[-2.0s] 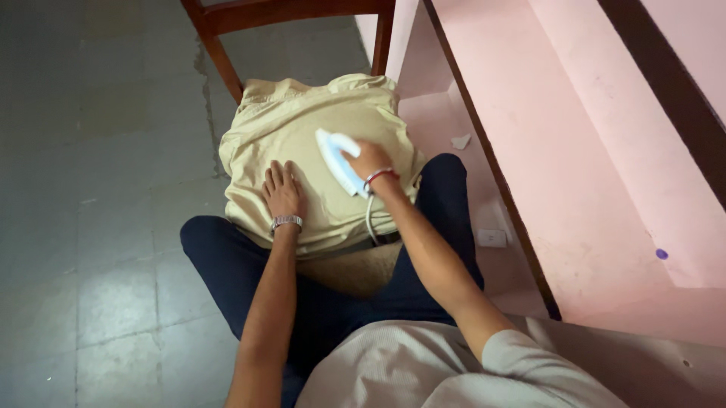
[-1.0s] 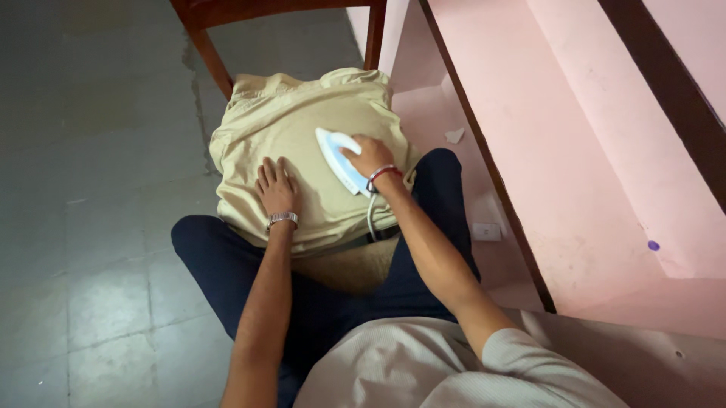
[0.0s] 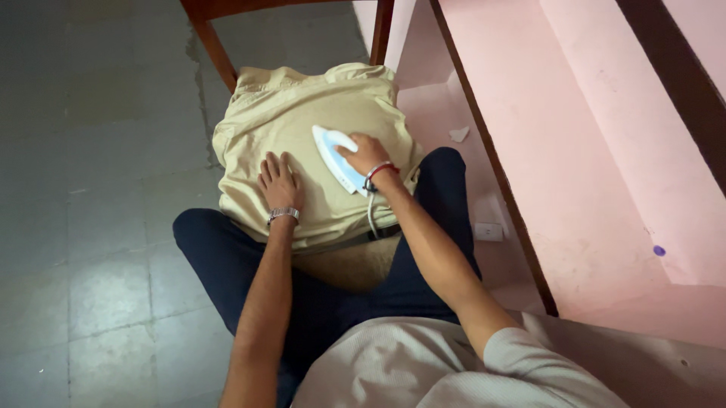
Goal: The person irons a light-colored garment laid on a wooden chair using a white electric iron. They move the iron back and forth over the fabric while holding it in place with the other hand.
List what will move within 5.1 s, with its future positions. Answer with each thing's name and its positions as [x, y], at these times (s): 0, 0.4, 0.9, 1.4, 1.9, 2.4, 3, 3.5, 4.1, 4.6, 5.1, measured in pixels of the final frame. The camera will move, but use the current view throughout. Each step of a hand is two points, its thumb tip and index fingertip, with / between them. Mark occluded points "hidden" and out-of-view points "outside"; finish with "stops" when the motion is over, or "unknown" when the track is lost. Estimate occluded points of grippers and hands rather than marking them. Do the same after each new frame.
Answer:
white and blue electric iron: [340, 159] [359, 149] [333, 172] [377, 143] [354, 159] [334, 174] [353, 163] [340, 172] [385, 144] [348, 166] [333, 167]
right hand: [337, 149]/[347, 146] [356, 137]/[364, 142] [332, 168]/[340, 159] [382, 135]/[389, 131] [355, 155]/[364, 148] [340, 172]/[344, 163] [361, 160]/[363, 152] [349, 170]/[348, 160] [390, 140]/[396, 134] [356, 163]/[357, 155] [342, 163]/[343, 156]

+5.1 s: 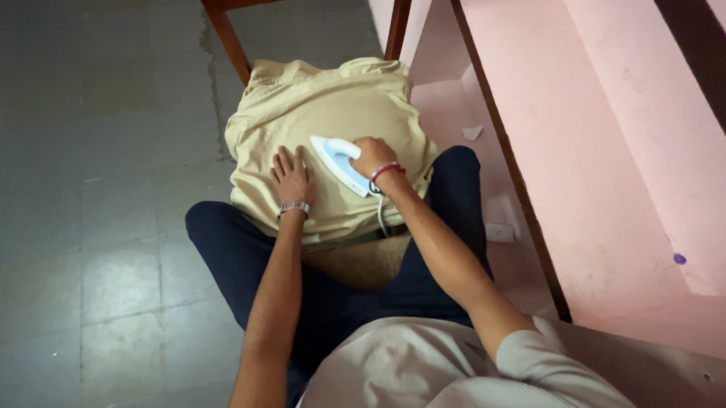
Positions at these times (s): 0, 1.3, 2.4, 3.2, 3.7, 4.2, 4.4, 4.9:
white and blue electric iron: [343, 163] [337, 150] [358, 150] [359, 142] [374, 139] [349, 169] [347, 159] [392, 132]
right hand: [351, 160]/[352, 152] [340, 140]/[336, 118] [363, 137]/[355, 122] [362, 129]/[365, 116] [377, 123]/[380, 112] [348, 162]/[340, 142] [349, 151]/[348, 129] [399, 108]/[407, 109]

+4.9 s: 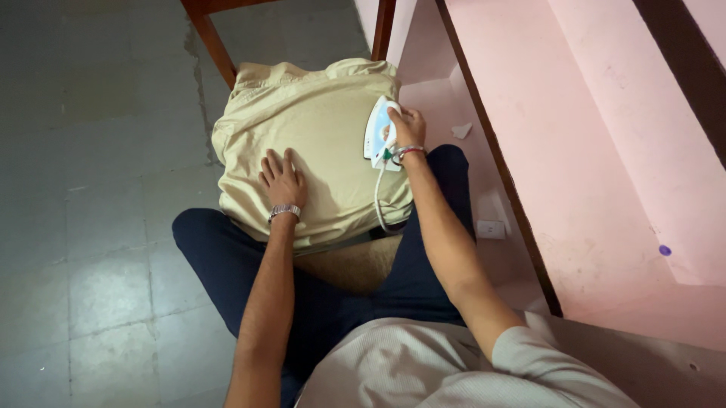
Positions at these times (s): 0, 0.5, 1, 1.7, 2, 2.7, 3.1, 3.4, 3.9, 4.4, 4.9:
white and blue electric iron: [382, 131] [357, 148] [333, 166] [327, 162] [339, 179] [359, 164] [388, 153] [366, 157] [328, 177] [356, 157] [362, 155]
right hand: [388, 108]/[396, 108] [358, 135]/[359, 124] [330, 158]/[331, 144] [322, 151]/[324, 139] [334, 172]/[329, 158] [369, 155]/[358, 144] [395, 142]/[388, 137] [370, 146]/[360, 142] [334, 172]/[323, 174] [365, 144]/[353, 144] [368, 143]/[356, 141]

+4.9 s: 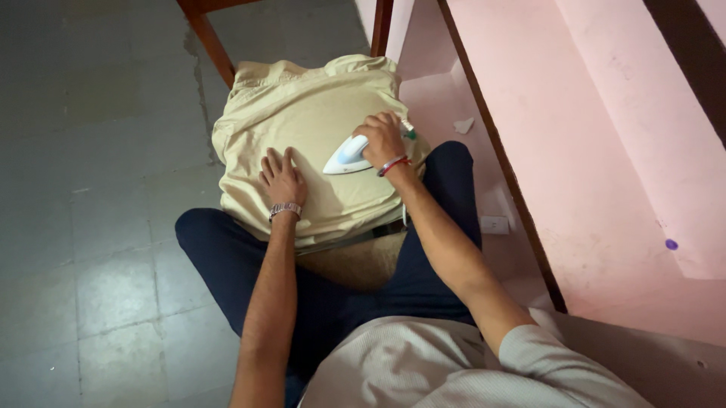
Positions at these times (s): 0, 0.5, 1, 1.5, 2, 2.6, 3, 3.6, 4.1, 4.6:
white and blue electric iron: [362, 152] [331, 174] [362, 141] [364, 155] [348, 168] [366, 131] [338, 150] [355, 135] [333, 158] [337, 135]
right hand: [368, 140]/[356, 138] [331, 162]/[319, 168] [372, 135]/[358, 112] [365, 150]/[361, 142] [354, 159]/[341, 158] [383, 123]/[369, 101] [345, 140]/[328, 126] [371, 125]/[353, 106] [338, 150]/[321, 143] [355, 131]/[333, 100]

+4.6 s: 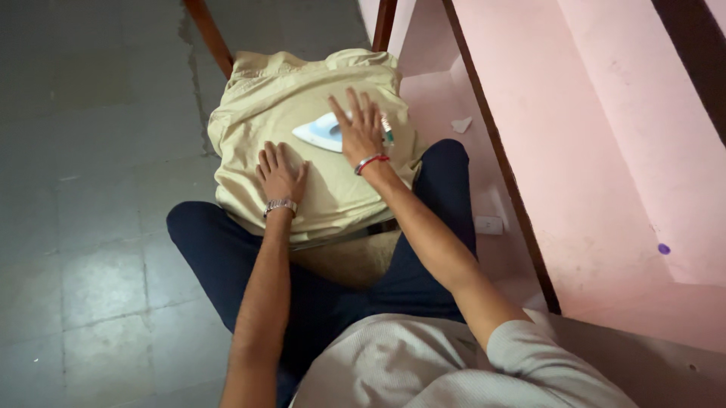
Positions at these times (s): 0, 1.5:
white and blue electric iron: [336, 131] [355, 146]
right hand: [353, 129]/[332, 97] [352, 135]/[367, 130]

